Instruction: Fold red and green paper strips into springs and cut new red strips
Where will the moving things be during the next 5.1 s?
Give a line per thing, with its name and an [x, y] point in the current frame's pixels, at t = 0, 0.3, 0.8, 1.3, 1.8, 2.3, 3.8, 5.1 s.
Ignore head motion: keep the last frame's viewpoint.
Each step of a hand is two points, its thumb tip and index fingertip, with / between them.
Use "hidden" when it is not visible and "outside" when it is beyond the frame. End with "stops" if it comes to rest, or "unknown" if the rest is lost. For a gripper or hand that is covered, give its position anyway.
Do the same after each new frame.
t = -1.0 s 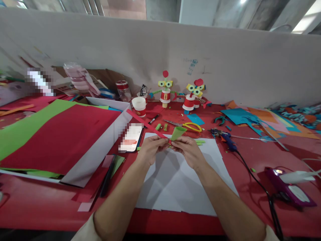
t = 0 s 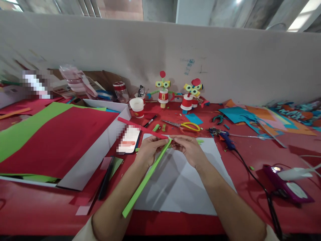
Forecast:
red and green paper strip spring: [170, 140] [170, 142] [176, 138] [171, 139] [170, 138] [170, 140] [170, 140] [175, 136]
left hand: [170, 140]/[166, 140] [171, 142]/[168, 141] [174, 144]/[174, 135] [170, 137]/[171, 138] [170, 139]/[169, 140] [170, 141]/[167, 140] [170, 140]/[167, 137] [174, 143]/[173, 136]
right hand: [173, 139]/[170, 137] [171, 140]/[170, 141] [177, 135]/[179, 137] [173, 139]/[175, 140] [171, 141]/[173, 138] [171, 143]/[174, 139] [171, 144]/[174, 138] [177, 134]/[179, 135]

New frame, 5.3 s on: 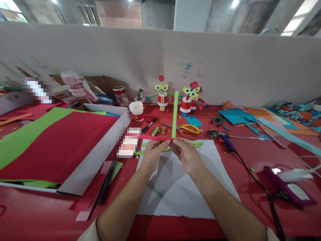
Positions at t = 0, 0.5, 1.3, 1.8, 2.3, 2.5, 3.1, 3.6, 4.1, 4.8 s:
left hand: [171, 141]/[172, 140] [172, 141]/[172, 142] [171, 141]/[169, 140] [170, 141]/[169, 142] [172, 145]/[172, 143] [172, 146]/[172, 143] [172, 142]/[171, 142] [173, 143]/[173, 142] [173, 143]/[172, 142] [176, 147]/[175, 147]

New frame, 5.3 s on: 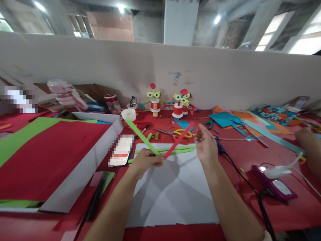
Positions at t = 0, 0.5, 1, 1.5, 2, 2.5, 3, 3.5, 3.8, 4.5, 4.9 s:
red and green paper strip spring: [163, 158] [162, 150] [162, 150] [161, 150] [161, 150] [161, 149] [163, 148] stops
left hand: [165, 158]/[165, 158] [163, 149]/[162, 149] [163, 149]/[162, 149] [162, 149]/[160, 149] [160, 148]/[160, 148] [161, 150]/[159, 146] [163, 148]/[161, 145] [163, 149]/[161, 148] [164, 150]/[163, 149] [165, 151]/[163, 158] [163, 149]/[160, 156]
right hand: [199, 127]/[198, 127] [165, 152]/[164, 148] [164, 150]/[165, 149] [162, 150]/[163, 149] [164, 150]/[161, 150] [163, 150]/[162, 147] [162, 150]/[164, 148] [162, 150]/[164, 151] [162, 150]/[165, 153] [162, 151]/[167, 157] [163, 148]/[167, 156]

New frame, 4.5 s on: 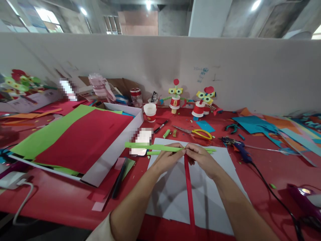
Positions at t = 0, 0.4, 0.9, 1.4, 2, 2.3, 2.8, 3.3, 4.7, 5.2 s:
red and green paper strip spring: [185, 151] [184, 148] [185, 146] [187, 147] [185, 150] [185, 151] [186, 147] [186, 150] [182, 145] [183, 148]
left hand: [186, 150]/[183, 156] [184, 147]/[180, 154] [183, 146]/[180, 152] [185, 150]/[183, 150] [187, 149]/[182, 154] [187, 151]/[183, 156] [184, 146]/[184, 150] [187, 152]/[186, 147] [184, 148]/[180, 147] [184, 147]/[179, 149]
right hand: [183, 149]/[187, 156] [184, 146]/[187, 155] [186, 143]/[186, 153] [187, 144]/[189, 152] [184, 148]/[185, 155] [186, 151]/[186, 155] [187, 146]/[186, 151] [186, 150]/[187, 154] [183, 146]/[183, 148] [183, 148]/[184, 150]

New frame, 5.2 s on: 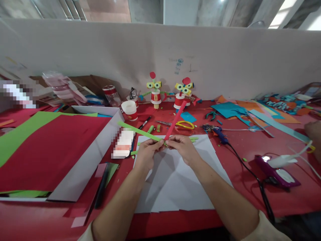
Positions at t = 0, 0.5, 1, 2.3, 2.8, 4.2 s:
right hand: [165, 141]/[167, 143] [166, 139]/[168, 141] [165, 140]/[168, 141] [169, 140]/[164, 136] [165, 141]/[163, 139] [163, 145]/[164, 142]

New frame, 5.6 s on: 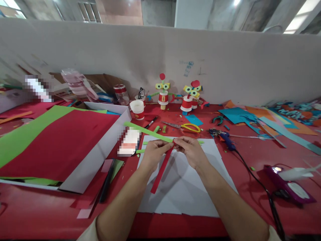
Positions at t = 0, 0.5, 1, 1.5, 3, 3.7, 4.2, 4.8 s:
left hand: [175, 144]/[174, 146] [173, 141]/[172, 143] [173, 142]/[170, 145] [171, 140]/[170, 141] [172, 143]/[169, 144] [172, 141]/[171, 143] [172, 140]/[171, 141] [173, 149]/[174, 145]
right hand: [174, 139]/[175, 142] [174, 140]/[172, 140] [173, 140]/[172, 142] [172, 142]/[170, 139] [173, 141]/[174, 142] [173, 142]/[171, 141] [174, 140]/[171, 137] [171, 147]/[172, 147]

